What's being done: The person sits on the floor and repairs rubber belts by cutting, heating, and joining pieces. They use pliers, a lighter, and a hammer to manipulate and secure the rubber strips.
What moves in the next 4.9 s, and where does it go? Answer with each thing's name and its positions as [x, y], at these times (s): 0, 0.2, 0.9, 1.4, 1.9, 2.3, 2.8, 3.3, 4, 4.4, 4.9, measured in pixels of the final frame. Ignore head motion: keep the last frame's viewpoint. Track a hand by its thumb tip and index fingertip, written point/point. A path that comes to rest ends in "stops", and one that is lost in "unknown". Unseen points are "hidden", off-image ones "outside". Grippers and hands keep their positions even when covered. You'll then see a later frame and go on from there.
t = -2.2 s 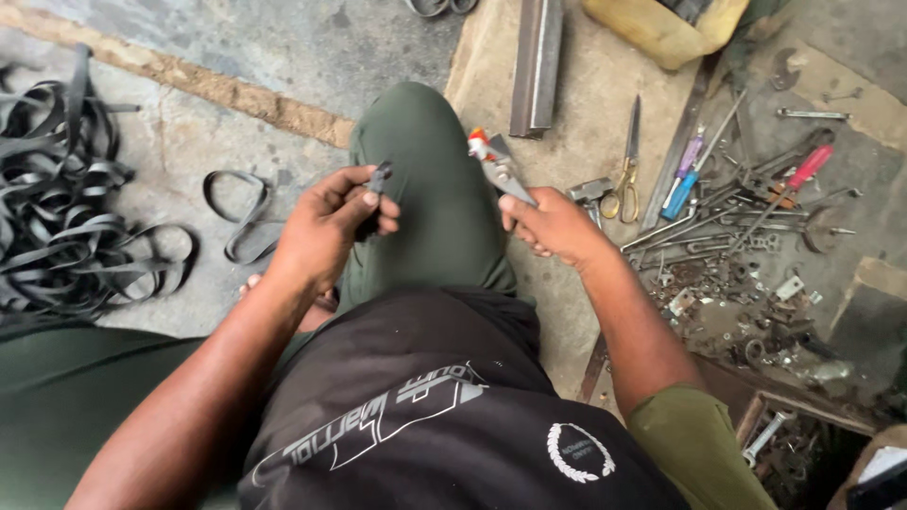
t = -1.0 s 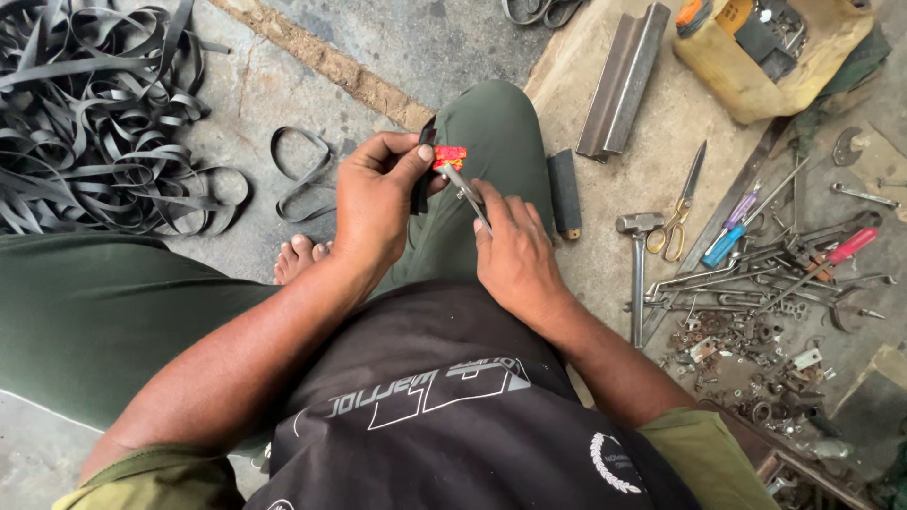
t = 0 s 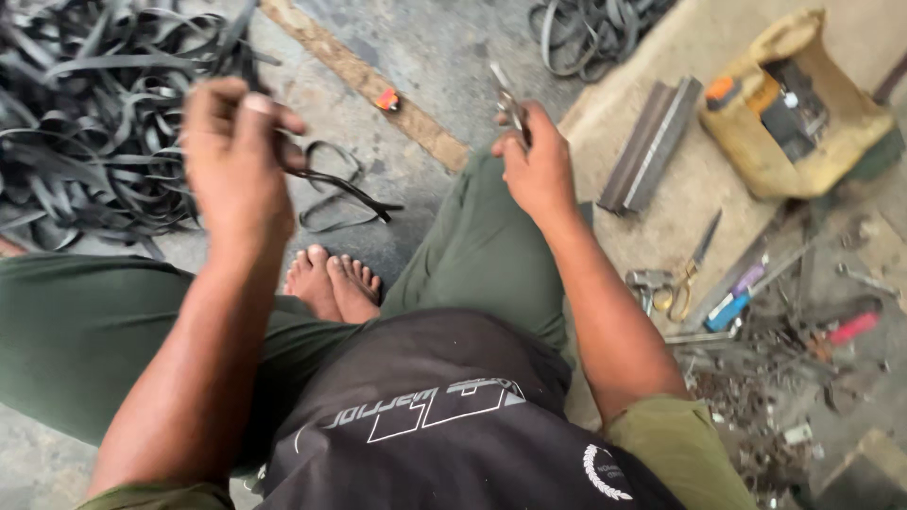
black rubber strip: [333, 181] [262, 151] [311, 161] [353, 178] [386, 206] [376, 212] [382, 224] [389, 225] [407, 188] [410, 187] [403, 218]
small red glue tube: [387, 99] [387, 99] [392, 131] [397, 161] [426, 203] [424, 203] [435, 211] [438, 219] [434, 214] [435, 212] [447, 205]
metal pliers: [510, 105] [389, 50] [368, 86] [443, 119] [478, 182] [463, 175] [485, 186] [490, 190] [478, 193] [480, 191] [502, 185]
left hand: [260, 97]/[258, 97] [214, 105]/[207, 88] [280, 147]/[299, 140] [388, 185]/[387, 160] [412, 218]/[421, 196] [416, 223]/[414, 205] [426, 242]/[418, 218] [433, 239]/[419, 223] [428, 228]/[413, 214] [431, 229]/[415, 215] [438, 226]/[433, 214]
right hand: [510, 138]/[504, 125] [402, 81]/[400, 67] [379, 101]/[387, 82] [405, 173]/[412, 155] [444, 208]/[447, 191] [437, 206]/[445, 188] [446, 209]/[450, 200] [449, 215]/[452, 207] [446, 217]/[442, 209] [445, 215]/[444, 210] [476, 199]/[467, 198]

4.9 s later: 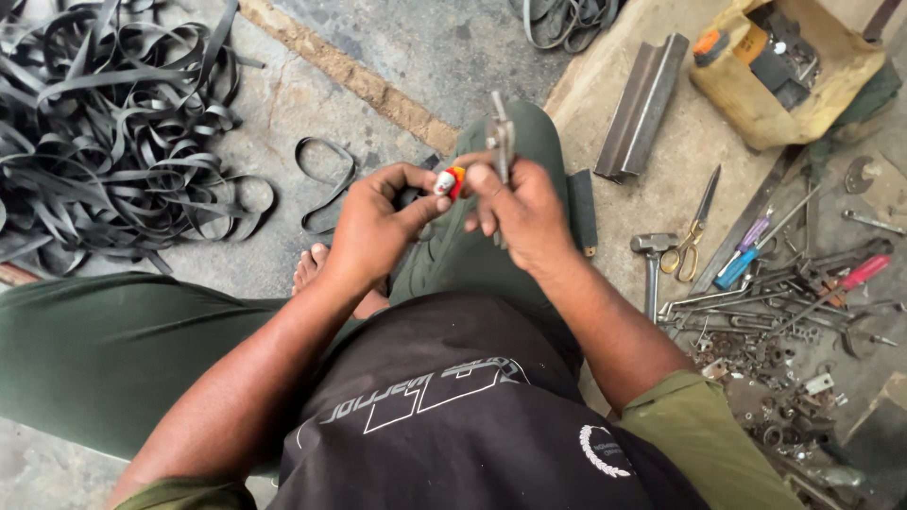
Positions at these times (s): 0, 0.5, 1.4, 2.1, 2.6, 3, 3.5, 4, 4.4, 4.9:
black rubber strip: [407, 198] [419, 190] [445, 214] [461, 214] [447, 237] [450, 239] [456, 235] stops
small red glue tube: [449, 181] [458, 170] [512, 164] [507, 175] [503, 181] [492, 183] stops
metal pliers: [502, 153] [556, 193] [622, 243] stops
left hand: [442, 202]/[436, 192] [456, 194]/[450, 182] [446, 191]/[458, 157] [464, 202]/[458, 200] [462, 205]/[465, 209] [464, 206]/[477, 204] [463, 207]/[479, 200] [466, 206]/[483, 197] [468, 208]/[485, 201] [471, 210]/[489, 203]
right hand: [478, 172]/[468, 173] [580, 195]/[587, 178] [523, 174]/[512, 163] [521, 182]/[507, 173] [514, 187]/[505, 181] [495, 189]/[496, 181] stops

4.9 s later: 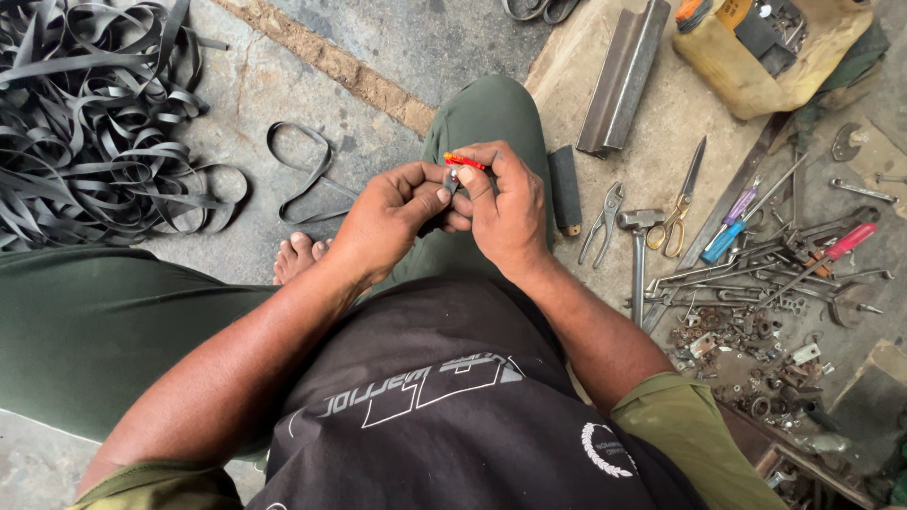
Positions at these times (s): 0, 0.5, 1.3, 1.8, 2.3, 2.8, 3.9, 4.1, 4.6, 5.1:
black rubber strip: [434, 220] [430, 185] [435, 160] [494, 190] [494, 197] [497, 198] [489, 204] stops
small red glue tube: [463, 163] [595, 144] [613, 169] stops
flat dark sanding block: [564, 190] [564, 190] [593, 175] [526, 192] [526, 205] [520, 204] [516, 207] stops
left hand: [445, 190]/[463, 182] [425, 188]/[432, 178] [426, 172]/[427, 165] [485, 193]/[484, 186] [488, 202]/[484, 187] [490, 204]/[493, 185] [483, 208]/[493, 183] stops
right hand: [467, 161]/[465, 155] [598, 147]/[608, 133] [572, 183]/[573, 163] [505, 214]/[511, 190] [534, 221]/[530, 187] [546, 214]/[517, 191] [541, 212]/[513, 193] [540, 211]/[510, 193] [528, 215]/[502, 200] [540, 214]/[509, 199]

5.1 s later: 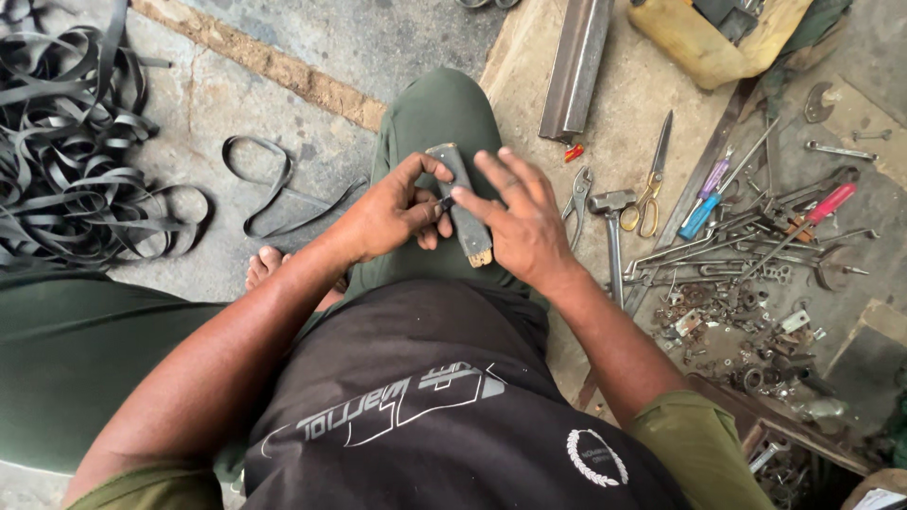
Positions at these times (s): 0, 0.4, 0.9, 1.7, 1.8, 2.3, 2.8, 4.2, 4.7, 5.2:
black rubber strip: [442, 204] [448, 200] [442, 205] [450, 199] [447, 199] [288, 120] [307, 102] [252, 88] [243, 97] [267, 89]
flat dark sanding block: [461, 205] [459, 204] [459, 205] [460, 204] [460, 204] [536, 167] [525, 188] stops
left hand: [437, 207]/[446, 179] [437, 205]/[445, 179] [441, 203]/[446, 179] [438, 206]/[445, 179] [436, 206]/[446, 179] [229, 78]/[214, 74] [253, 84]/[244, 71] [203, 66]/[194, 38] [206, 64]/[201, 46] [231, 70]/[220, 50]
right hand: [497, 207]/[463, 194] [491, 206]/[465, 186] [485, 210]/[454, 196] [505, 200]/[475, 175] [488, 205]/[491, 153] [533, 192]/[577, 136] [525, 165]/[538, 127] [274, 228]/[233, 124] [289, 215]/[255, 157] [283, 198]/[251, 146]

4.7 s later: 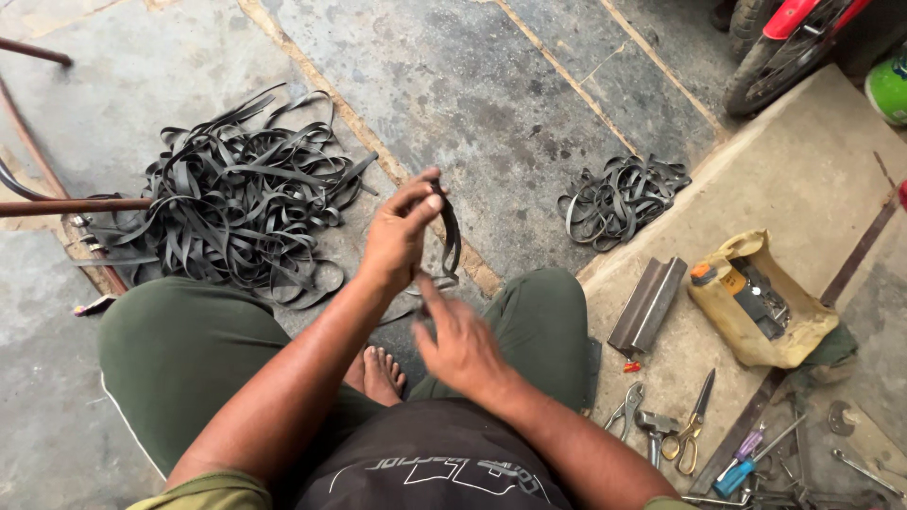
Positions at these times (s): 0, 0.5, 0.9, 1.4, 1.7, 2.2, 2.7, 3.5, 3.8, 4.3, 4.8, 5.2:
black rubber strip: [451, 234] [463, 235] [455, 233] [442, 229] [426, 247] [451, 253] [449, 247] [459, 252] [469, 255] [471, 254] [467, 257] [477, 250]
left hand: [446, 211]/[446, 201] [452, 218]/[451, 206] [441, 207]/[444, 192] [417, 196]/[419, 184] [408, 203]/[405, 194] [423, 218]/[422, 209] [424, 221]/[421, 210] [435, 224]/[435, 215] [435, 227]/[433, 217] [439, 223]/[437, 214] [440, 224]/[438, 215] [449, 231]/[449, 222]
right hand: [426, 313]/[430, 267] [430, 300]/[439, 260] [407, 314]/[429, 244] [408, 355]/[394, 299] [554, 287]/[550, 272] [590, 315]/[602, 296] [579, 279]/[621, 271] [574, 316]/[584, 301] [616, 339]/[645, 324] [599, 338]/[648, 325] [600, 331]/[652, 312] [628, 316]/[654, 301]

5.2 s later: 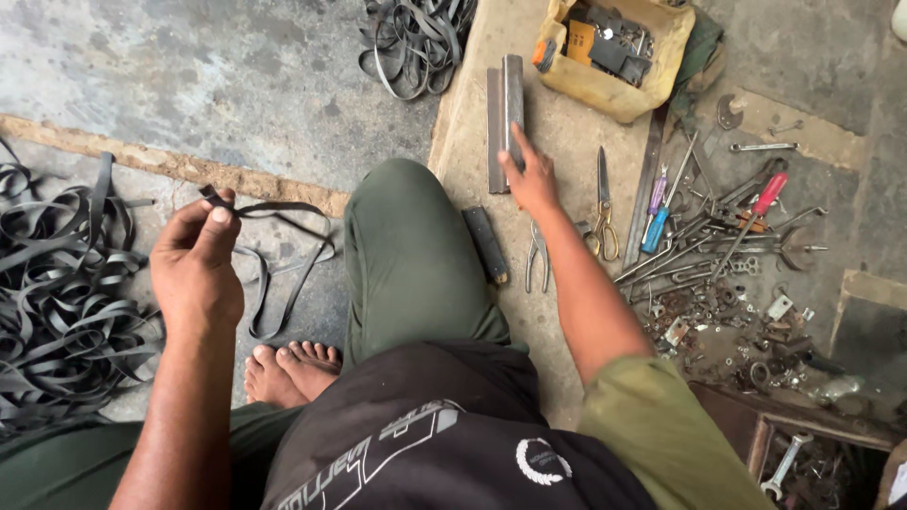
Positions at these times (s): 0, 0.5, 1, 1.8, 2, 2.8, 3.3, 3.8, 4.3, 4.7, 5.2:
black rubber strip: [276, 208] [269, 224] [262, 237] [280, 208] [252, 241] [263, 230] [261, 242] [258, 242] [255, 241] [276, 210] [264, 218]
left hand: [222, 213]/[215, 203] [217, 215]/[210, 205] [214, 217]/[206, 206] [217, 215]/[208, 204] [198, 219]/[189, 209] [223, 213]/[214, 204] [220, 217]/[212, 207] [216, 217]/[207, 207] [208, 215]/[200, 205] [218, 213]/[210, 203] [209, 221]/[200, 211]
right hand: [496, 151]/[513, 116] [493, 185]/[523, 145] [485, 204]/[517, 161] [483, 165]/[519, 120] [489, 207]/[524, 160] [485, 186]/[517, 142] [487, 204]/[516, 163] [487, 212]/[518, 169] [497, 201]/[525, 165] [500, 183]/[497, 176] [432, 196]/[442, 204]

